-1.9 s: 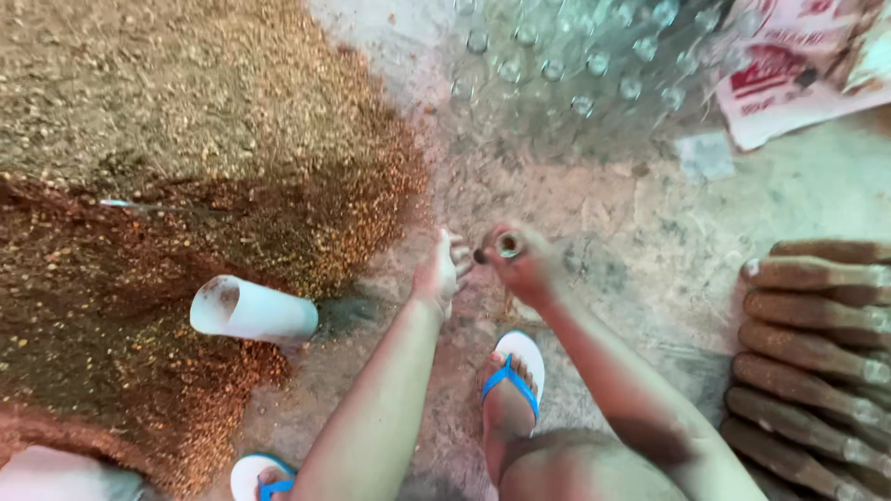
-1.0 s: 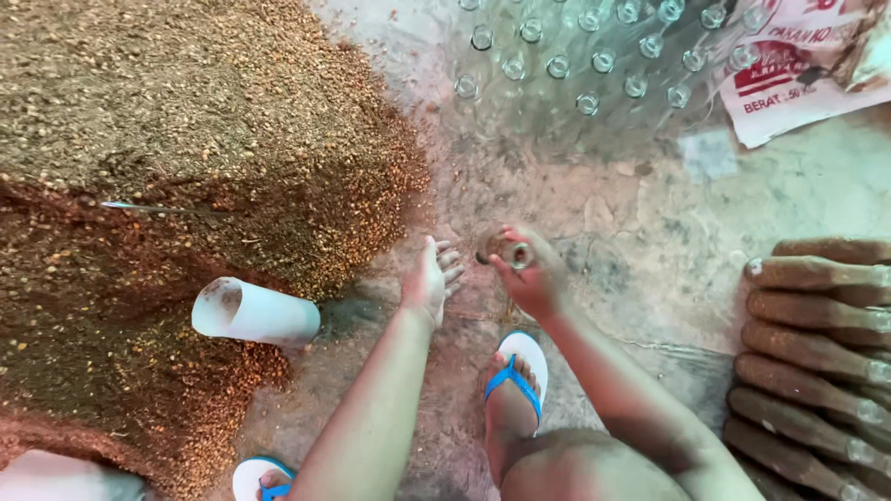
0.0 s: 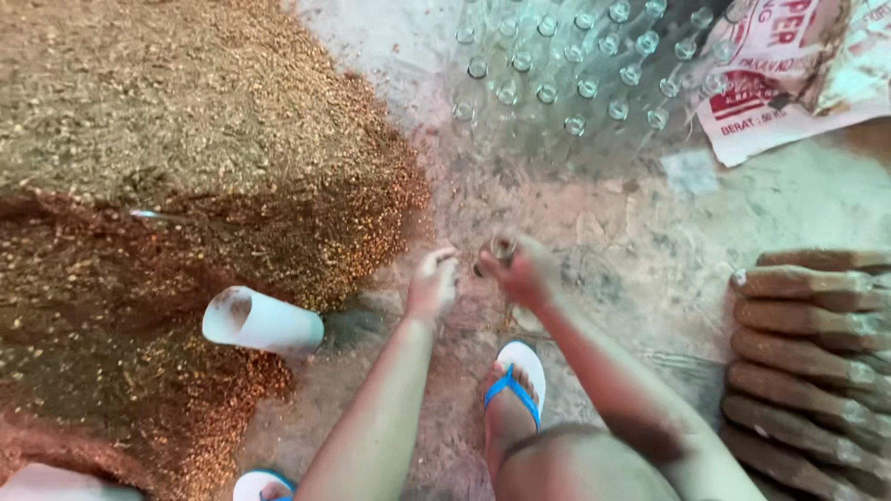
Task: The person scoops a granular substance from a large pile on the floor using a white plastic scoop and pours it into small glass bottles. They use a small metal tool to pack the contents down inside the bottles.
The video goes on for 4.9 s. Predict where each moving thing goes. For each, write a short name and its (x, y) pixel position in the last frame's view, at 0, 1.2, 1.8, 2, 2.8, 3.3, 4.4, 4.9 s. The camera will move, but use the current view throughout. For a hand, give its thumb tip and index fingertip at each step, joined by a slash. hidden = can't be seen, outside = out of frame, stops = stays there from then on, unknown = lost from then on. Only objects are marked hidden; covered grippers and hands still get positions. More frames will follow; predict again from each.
glass bottle filled with brown granules: (500, 253) (192, 387) (373, 337) (451, 337) (839, 247) (807, 263) stops
clear glass bottle: hidden hidden hidden hidden hidden hidden (633, 149) (605, 186)
left hand: (458, 261)/(455, 253) (219, 407)/(193, 374) (431, 326)/(409, 275) (491, 330)/(462, 274) (798, 274)/(821, 240) (770, 304)/(792, 265) (630, 158)/(639, 129) (628, 200)/(610, 181)
right hand: (484, 254)/(494, 244) (251, 378)/(224, 339) (348, 368)/(344, 302) (457, 354)/(456, 301) (865, 241)/(876, 230) (841, 255)/(839, 245) (631, 162)/(633, 130) (602, 192)/(614, 161)

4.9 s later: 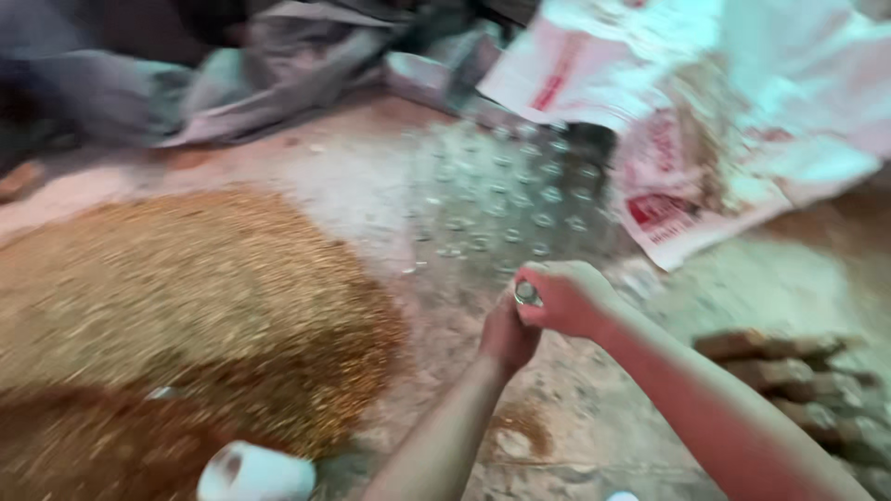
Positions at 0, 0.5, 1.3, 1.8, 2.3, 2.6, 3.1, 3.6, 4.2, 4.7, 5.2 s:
clear glass bottle: (523, 303) (263, 404) outside outside outside outside outside outside outside outside outside
white plastic funnel scoop: (255, 475) (255, 475) (254, 477) (163, 449) (112, 496) outside outside outside outside outside outside
left hand: (545, 311)/(531, 298) (277, 398)/(280, 385) outside outside outside outside outside outside outside outside outside
right hand: (518, 309)/(524, 284) (246, 421)/(239, 389) outside/(279, 416) (161, 466)/(174, 384) (132, 488)/(124, 429) outside/(131, 441) outside/(182, 471) outside/(372, 491) outside/(226, 471) outside outside/(315, 480)

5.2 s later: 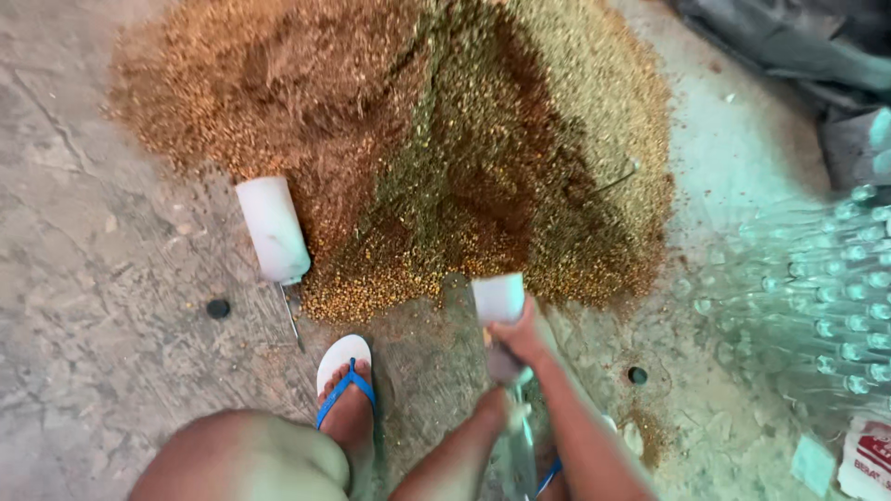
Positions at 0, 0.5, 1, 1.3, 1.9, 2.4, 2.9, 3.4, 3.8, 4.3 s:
clear glass bottle: (521, 443) (479, 400) (479, 317) (479, 310) (477, 308) (466, 292) (456, 292) (469, 290) (468, 310) (461, 290)
white plastic funnel scoop: (501, 324) (476, 278) (520, 235) (530, 247) (533, 240) (522, 236) (521, 246) (526, 234) (542, 256) (543, 242)
left hand: (505, 374)/(500, 368) (478, 354)/(471, 359) (470, 291)/(475, 291) (474, 285)/(479, 285) (482, 283)/(482, 293) (480, 265)/(475, 257) (460, 275)/(457, 274) (475, 270)/(482, 252) (477, 290)/(482, 284) (476, 274)/(473, 263)
right hand: (486, 326)/(514, 302) (464, 272)/(488, 261) (496, 254)/(553, 204) (495, 274)/(559, 218) (505, 266)/(557, 217) (499, 265)/(535, 217) (497, 272)/(541, 223) (505, 269)/(551, 218) (513, 278)/(550, 237) (526, 264)/(556, 232)

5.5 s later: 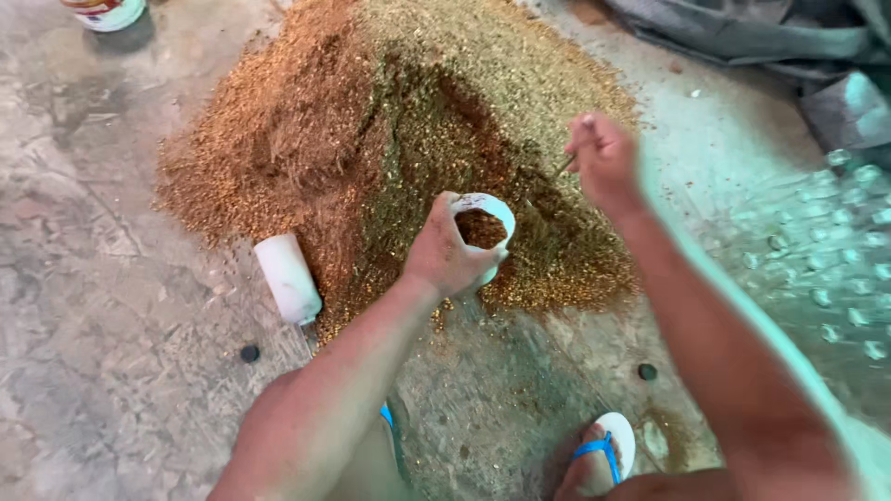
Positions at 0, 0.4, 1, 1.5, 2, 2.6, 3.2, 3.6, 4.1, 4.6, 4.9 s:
white plastic funnel scoop: (480, 231) (491, 233) (491, 236) (491, 237) (495, 238) (496, 234) (487, 248) (497, 240) (500, 227) (502, 232) (502, 237)
thin metal rod with looped handle: (560, 170) (578, 198) (504, 200) (502, 215) (539, 209) (525, 236) (533, 241) (533, 237) (529, 207) (508, 225) (514, 232)
left hand: (506, 255)/(462, 201) (511, 251)/(483, 208) (515, 261)/(478, 203) (523, 268)/(492, 211) (513, 268)/(482, 204) (518, 264)/(486, 203) (501, 283)/(479, 227) (519, 267)/(489, 203) (519, 249)/(486, 191) (524, 270)/(505, 211) (523, 279)/(507, 221)
right hand: (587, 115)/(572, 141) (698, 114)/(670, 121) (496, 186)/(498, 221) (502, 198)/(495, 224) (574, 160)/(555, 167) (537, 211)/(524, 220) (546, 202)/(555, 235) (539, 222)/(544, 244) (529, 189)/(534, 196) (506, 214)/(513, 226) (511, 224)/(517, 229)

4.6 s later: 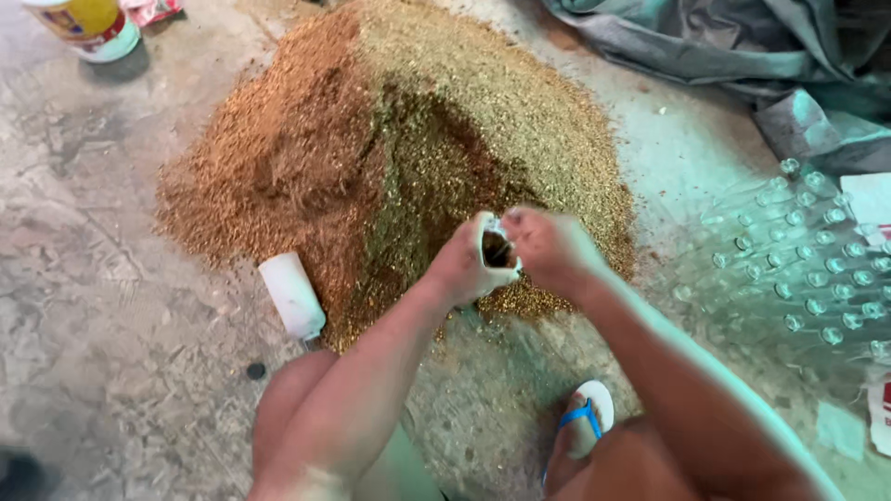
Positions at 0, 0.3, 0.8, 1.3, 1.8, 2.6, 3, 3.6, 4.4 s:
thin metal rod with looped handle: (504, 244) (509, 249) (519, 238) (508, 247) (519, 236) (522, 244) (558, 223) (500, 244) (521, 246)
right hand: (502, 234)/(508, 244) (506, 242)/(511, 247) (524, 216)/(527, 241) (503, 238)/(508, 232) (534, 191)/(529, 220) (526, 222)/(525, 240) (592, 178)/(570, 215) (501, 244)/(502, 256) (532, 228)/(528, 255)

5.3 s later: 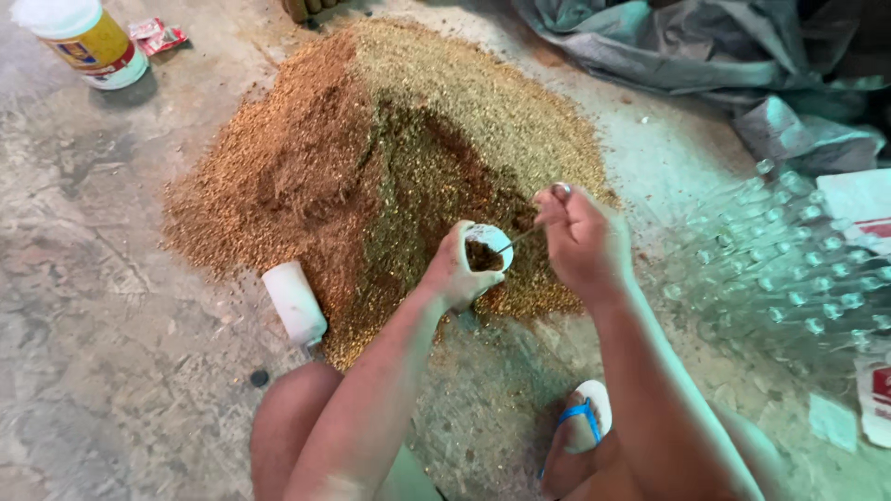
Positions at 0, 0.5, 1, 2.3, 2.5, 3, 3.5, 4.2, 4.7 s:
thin metal rod with looped handle: (522, 234) (509, 234) (482, 245) (509, 227) (514, 223) (480, 244) (510, 237) (506, 246) (504, 227)
left hand: (501, 281)/(472, 230) (502, 270)/(480, 225) (496, 277)/(481, 233) (498, 275)/(480, 230) (503, 276)/(474, 228) (513, 275)/(493, 232) (502, 275)/(479, 231) stops
right hand: (547, 199)/(538, 219) (516, 208)/(519, 209) (483, 241)/(489, 255) (485, 243)/(498, 256) (529, 194)/(524, 208) (482, 245)/(489, 255) (530, 200)/(521, 218) (503, 229)/(502, 230) (526, 189)/(521, 205)

